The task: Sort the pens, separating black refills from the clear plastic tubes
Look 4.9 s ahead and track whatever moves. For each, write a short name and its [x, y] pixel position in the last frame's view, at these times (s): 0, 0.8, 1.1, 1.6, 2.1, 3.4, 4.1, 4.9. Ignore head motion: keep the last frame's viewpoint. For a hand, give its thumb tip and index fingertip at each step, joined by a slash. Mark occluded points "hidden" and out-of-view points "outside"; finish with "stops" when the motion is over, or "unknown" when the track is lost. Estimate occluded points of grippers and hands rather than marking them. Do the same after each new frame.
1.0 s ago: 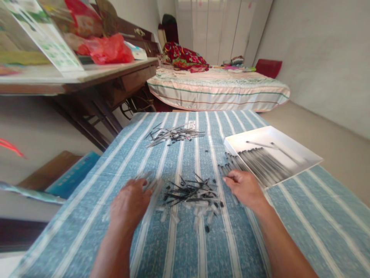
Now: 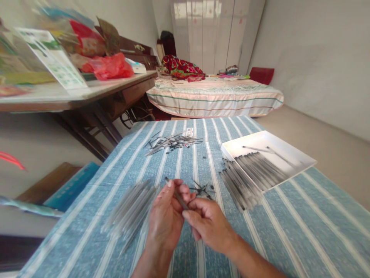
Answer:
clear plastic pen tube: [179, 198] [177, 200] [179, 199] [178, 204] [194, 205] [182, 210] stops
left hand: [175, 183]/[180, 184] [170, 179]/[173, 181] [167, 175]/[168, 178] [187, 181]/[189, 187] [205, 208]/[199, 224] [200, 210]/[197, 218] [199, 208]/[198, 219] [201, 209]/[199, 221]
right hand: [187, 213]/[189, 220] [181, 211]/[182, 222] [184, 217]/[185, 226] [202, 196]/[205, 207] [199, 189]/[211, 205] [203, 203]/[202, 205] [201, 204]/[201, 201] [202, 202]/[205, 205]

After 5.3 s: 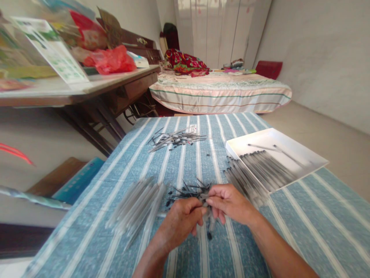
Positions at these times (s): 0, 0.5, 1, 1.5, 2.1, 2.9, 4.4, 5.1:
clear plastic pen tube: [187, 208] [188, 208] [150, 193] hidden hidden hidden hidden hidden
black pen refill: hidden [208, 202] [209, 187] hidden hidden hidden hidden hidden
clear plastic pen tube: hidden hidden hidden [232, 184] [196, 200] [164, 192] [191, 199] [191, 199]
left hand: [205, 209]/[203, 223] [204, 210]/[203, 223] [158, 195]/[156, 198] [173, 188]/[170, 189] [193, 190]/[201, 189] [149, 175]/[148, 180] [204, 196]/[202, 208] [202, 199]/[201, 213]
right hand: [206, 199]/[211, 206] [207, 200]/[212, 206] [223, 178]/[227, 188] [234, 192]/[237, 195] [204, 213]/[206, 218] [175, 230]/[171, 224] [207, 183]/[215, 200] [207, 194]/[207, 198]

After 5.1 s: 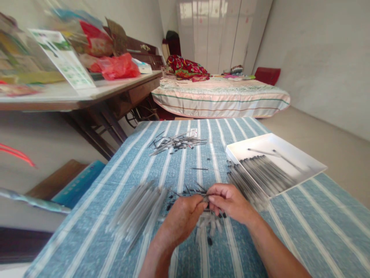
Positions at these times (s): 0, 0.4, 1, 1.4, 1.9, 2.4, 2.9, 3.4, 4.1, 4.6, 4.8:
clear plastic pen tube: [192, 203] [192, 203] [192, 204] [193, 204] [193, 205] [193, 205] [183, 207] [141, 196] hidden hidden hidden
black pen refill: hidden hidden hidden hidden hidden [209, 200] [208, 196] [206, 192] hidden hidden hidden
clear plastic pen tube: hidden hidden hidden hidden hidden hidden hidden hidden [216, 191] [190, 194] [182, 197]
left hand: [203, 203]/[202, 217] [204, 203]/[203, 216] [204, 203]/[201, 216] [205, 204]/[202, 217] [204, 205]/[202, 219] [206, 206]/[203, 219] [194, 205]/[190, 218] [145, 196]/[143, 192] [200, 190]/[201, 189] [185, 181]/[189, 182] [177, 181]/[180, 183]
right hand: [208, 198]/[208, 203] [207, 198]/[208, 201] [206, 199]/[208, 200] [208, 196]/[212, 204] [211, 198]/[213, 201] [209, 200]/[214, 206] [217, 191]/[221, 198] [225, 188]/[227, 193] [221, 197]/[222, 201] [196, 208]/[201, 221] [186, 211]/[190, 226]

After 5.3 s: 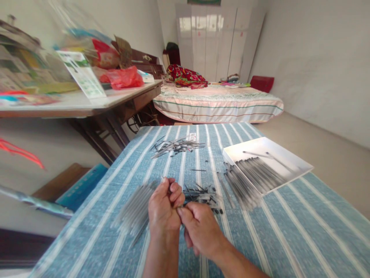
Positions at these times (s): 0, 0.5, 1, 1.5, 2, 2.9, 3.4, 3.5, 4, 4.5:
clear plastic pen tube: [175, 201] [186, 199] [187, 195] [182, 193] [184, 194] [186, 195] [185, 195] [185, 196] [172, 187] [146, 189]
black pen refill: hidden hidden hidden hidden hidden hidden hidden hidden [190, 200] [209, 198]
left hand: [169, 179]/[173, 181] [180, 176]/[184, 179] [178, 173]/[182, 176] [174, 174]/[177, 178] [176, 174]/[179, 177] [176, 174]/[179, 177] [175, 175]/[178, 177] [174, 174]/[176, 177] [166, 175]/[169, 178] [154, 186]/[152, 186]
right hand: [181, 209]/[182, 229] [191, 210]/[195, 229] [194, 206]/[194, 222] [191, 202]/[193, 215] [193, 202]/[193, 214] [193, 203]/[195, 214] [192, 206]/[197, 213] [192, 208]/[197, 212] [199, 207]/[199, 217] [216, 198]/[218, 202]

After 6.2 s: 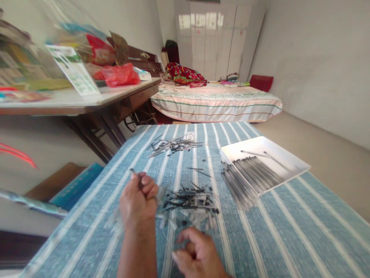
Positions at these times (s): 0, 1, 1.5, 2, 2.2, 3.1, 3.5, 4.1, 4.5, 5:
clear plastic pen tube: [142, 184] [186, 202] [187, 202] [188, 200] [188, 201] [186, 205] [184, 204] [185, 205] [158, 196] [141, 193]
black pen refill: hidden hidden hidden hidden hidden hidden hidden [205, 196] [210, 177] hidden
left hand: [142, 174]/[146, 179] [201, 197]/[197, 212] [201, 198]/[196, 213] [201, 198]/[197, 213] [202, 198]/[198, 213] [204, 201]/[200, 217] [203, 201]/[197, 216] [203, 202]/[198, 216] [167, 196]/[165, 201] [147, 196]/[145, 192]
right hand: [175, 246]/[177, 245] [203, 187]/[210, 201] [204, 191]/[207, 198] [204, 192]/[209, 198] [204, 194]/[205, 195] [205, 197]/[208, 199] [209, 195]/[210, 195] [206, 194]/[211, 200] [224, 176]/[226, 179] [230, 186]/[233, 189]

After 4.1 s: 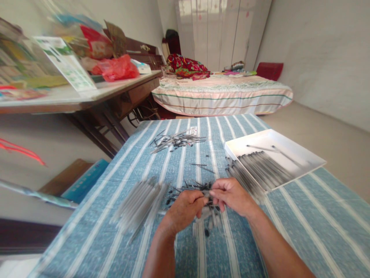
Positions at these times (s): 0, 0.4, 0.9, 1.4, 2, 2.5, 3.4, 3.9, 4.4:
clear plastic pen tube: [188, 203] [161, 193] [144, 189] hidden hidden hidden hidden hidden hidden
black pen refill: [209, 194] [213, 174] hidden hidden hidden hidden hidden hidden hidden
clear plastic pen tube: hidden hidden [233, 177] [220, 184] [190, 187] [166, 184] [199, 194] [200, 199] [200, 199]
left hand: [206, 200]/[201, 215] [169, 193]/[168, 198] [150, 192]/[148, 188] [194, 182]/[194, 182] [184, 175]/[188, 177] [160, 174]/[165, 177] [211, 190]/[209, 201] [214, 200]/[212, 212] [212, 199]/[210, 212]
right hand: [210, 193]/[214, 198] [228, 173]/[230, 177] [235, 184]/[238, 186] [226, 188]/[226, 192] [196, 202]/[200, 213] [197, 200]/[199, 201] [212, 184]/[218, 199] [217, 187]/[224, 202] [215, 192]/[218, 198]

